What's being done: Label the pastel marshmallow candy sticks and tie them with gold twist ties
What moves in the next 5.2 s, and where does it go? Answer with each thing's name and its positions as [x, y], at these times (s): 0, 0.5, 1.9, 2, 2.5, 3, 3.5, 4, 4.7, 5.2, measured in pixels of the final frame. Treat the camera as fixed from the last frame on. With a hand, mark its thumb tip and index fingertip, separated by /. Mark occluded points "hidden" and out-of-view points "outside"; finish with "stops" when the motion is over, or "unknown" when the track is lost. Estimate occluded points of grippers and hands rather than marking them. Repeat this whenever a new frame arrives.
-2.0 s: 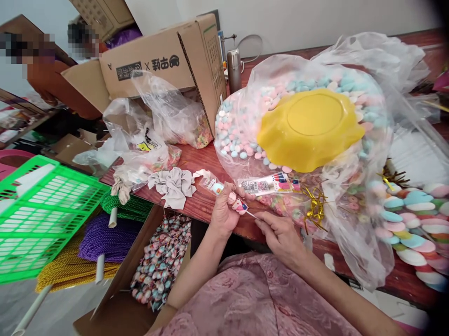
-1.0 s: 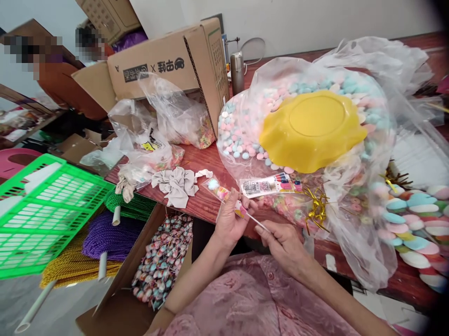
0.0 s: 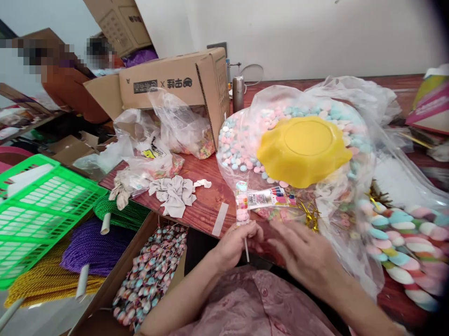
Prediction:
pastel marshmallow candy stick in printed wrapper: [243, 211] hidden [288, 216] [284, 210] [272, 206] [277, 210] [287, 215] [307, 313] [313, 303] [304, 322]
gold twist tie: hidden hidden [274, 228] [269, 224] [260, 222] [267, 226] [271, 229] [272, 259] [267, 253] [266, 273]
left hand: [257, 224]/[258, 240] [252, 274]/[249, 281] [280, 228]/[280, 238] [277, 228]/[280, 238] [264, 223]/[262, 233] [270, 226]/[268, 239] [274, 229]/[274, 240] [277, 277]/[268, 275] [275, 278]/[268, 265] [269, 289]/[265, 278]
right hand: [271, 237]/[260, 226] [268, 273]/[269, 273] [297, 235]/[282, 230] [279, 231]/[265, 224] [268, 228]/[260, 209] [276, 231]/[269, 231] [272, 235]/[273, 241] [287, 279]/[275, 279] [286, 264]/[277, 264] [293, 286]/[269, 282]

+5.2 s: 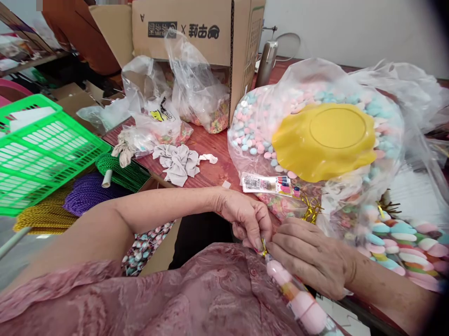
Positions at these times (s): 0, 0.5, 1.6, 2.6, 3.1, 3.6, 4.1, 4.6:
pastel marshmallow candy stick in printed wrapper: [295, 297] [274, 231] [252, 217] hidden hidden hidden hidden hidden
pastel marshmallow candy stick: hidden hidden hidden [415, 291] [415, 291] [367, 242] [323, 197] [312, 199]
gold twist tie: [265, 249] hidden [245, 213] hidden hidden hidden hidden hidden
left hand: [268, 263]/[263, 253] [282, 227]/[279, 228] [238, 211]/[246, 215] [261, 188]/[262, 193] [266, 186]/[266, 191] [263, 190]/[265, 193] [265, 188]/[261, 189] [267, 190]/[262, 191]
right hand: [288, 266]/[264, 258] [282, 226]/[279, 232] [248, 219]/[256, 227] [448, 294]/[430, 283] [432, 296]/[422, 293] unknown

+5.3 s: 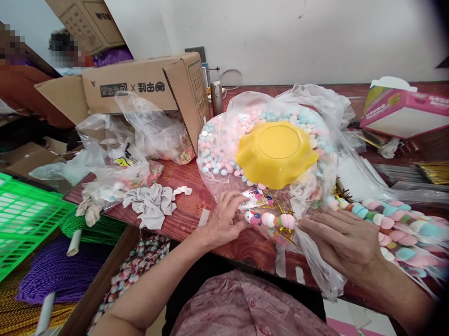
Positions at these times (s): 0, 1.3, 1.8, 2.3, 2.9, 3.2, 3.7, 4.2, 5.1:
pastel marshmallow candy stick: [274, 220] [264, 245] [266, 241] [281, 259] [271, 252] [270, 252] [267, 250] [273, 262] [283, 257]
clear printed candy wrapper: [252, 217] [254, 246] [249, 249] [258, 267] [254, 256] [255, 258] [253, 258] [259, 265] [264, 256]
left hand: [248, 218]/[250, 206] [277, 273]/[272, 249] [256, 275]/[254, 262] [267, 296]/[254, 275] [275, 289]/[257, 266] [274, 293]/[255, 269] [275, 293]/[262, 267] [283, 303]/[263, 275] [280, 281]/[280, 263]
right hand: [312, 227]/[296, 227] [283, 240]/[278, 243] [289, 221]/[287, 227] [296, 229]/[302, 238] [287, 234]/[299, 245] [287, 230]/[298, 240] [281, 228]/[292, 237] [288, 238]/[295, 246] [305, 231]/[313, 245]

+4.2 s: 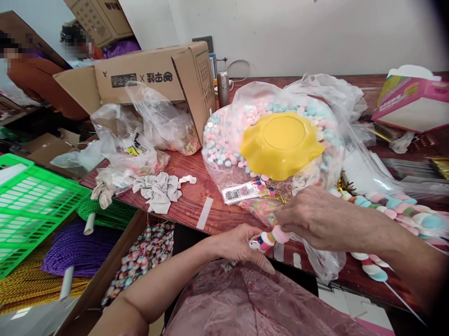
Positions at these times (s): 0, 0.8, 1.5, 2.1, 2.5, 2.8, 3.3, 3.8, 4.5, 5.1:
pastel marshmallow candy stick: [270, 239] [278, 236] [260, 233] [255, 229] [249, 229] [247, 222] [248, 225] [246, 229] [229, 219] [235, 217]
clear printed candy wrapper: [257, 244] [261, 237] [253, 234] [249, 232] [249, 229] [248, 222] [247, 226] [246, 229] [228, 222] [235, 217]
left hand: [278, 278]/[261, 256] [276, 260]/[278, 246] [277, 269]/[267, 249] [264, 265]/[259, 246] unknown
right hand: [287, 222]/[293, 230] [304, 217]/[310, 229] [281, 227]/[279, 235] [272, 218]/[264, 225] [269, 217]/[267, 226] [267, 214]/[256, 217] [282, 217]/[264, 217] [261, 226]/[243, 222] [257, 204]/[257, 187] [245, 211]/[241, 212]

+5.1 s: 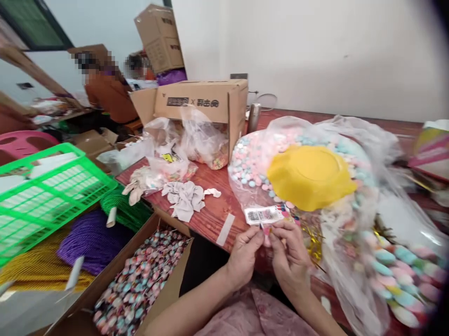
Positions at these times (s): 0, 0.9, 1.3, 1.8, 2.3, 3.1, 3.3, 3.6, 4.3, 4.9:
pastel marshmallow candy stick: [266, 240] [263, 293] [257, 291] [249, 290] [251, 250] [256, 255] [259, 258] [264, 263] [265, 256] [263, 254]
clear printed candy wrapper: [266, 240] [260, 295] [253, 293] [246, 291] [248, 277] [251, 259] [254, 262] [261, 267] [263, 259] [261, 257]
gold twist tie: hidden hidden hidden hidden hidden hidden hidden [335, 235] [283, 228] [269, 236]
left hand: [266, 231]/[271, 245] [285, 279]/[269, 288] [282, 291]/[278, 296] [279, 285]/[260, 291] [260, 255]/[253, 266] [268, 252]/[264, 263] [272, 254]/[267, 263] [280, 255]/[274, 266] [279, 236]/[277, 245] [277, 234]/[276, 244]
right hand: [277, 237]/[273, 236] [291, 280]/[273, 265] [290, 282]/[291, 298] [283, 289]/[272, 281] [269, 257]/[259, 250] [331, 245]/[321, 244] [331, 245]/[321, 247] [347, 234]/[331, 231] [288, 242]/[274, 231] [279, 242]/[266, 226]

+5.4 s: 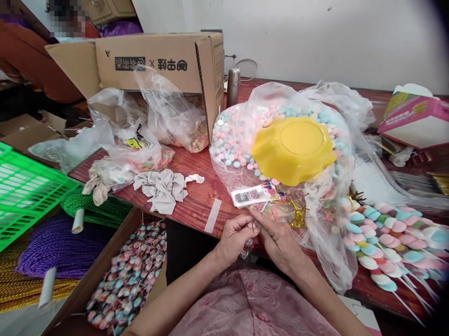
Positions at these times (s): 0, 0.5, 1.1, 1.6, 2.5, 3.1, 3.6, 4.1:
pastel marshmallow candy stick: [249, 241] [245, 238] [251, 231] [243, 267] [241, 277] [254, 210] [250, 232] hidden
clear printed candy wrapper: [248, 243] [245, 241] [250, 232] [241, 267] [235, 274] [253, 207] [250, 232] hidden
gold twist tie: [254, 225] [252, 223] [262, 216] [257, 251] [257, 244] [258, 238] [257, 230] hidden
left hand: [259, 227]/[260, 228] [255, 217]/[252, 225] [262, 220]/[259, 227] [266, 265]/[259, 263] [254, 303]/[261, 291] [258, 208]/[267, 214] [240, 237]/[254, 225] [172, 231]/[175, 223]
right hand: [259, 224]/[246, 210] [256, 227]/[251, 202] [261, 225]/[260, 228] [280, 264]/[263, 265] [269, 285]/[261, 289] [259, 229]/[265, 238] unknown

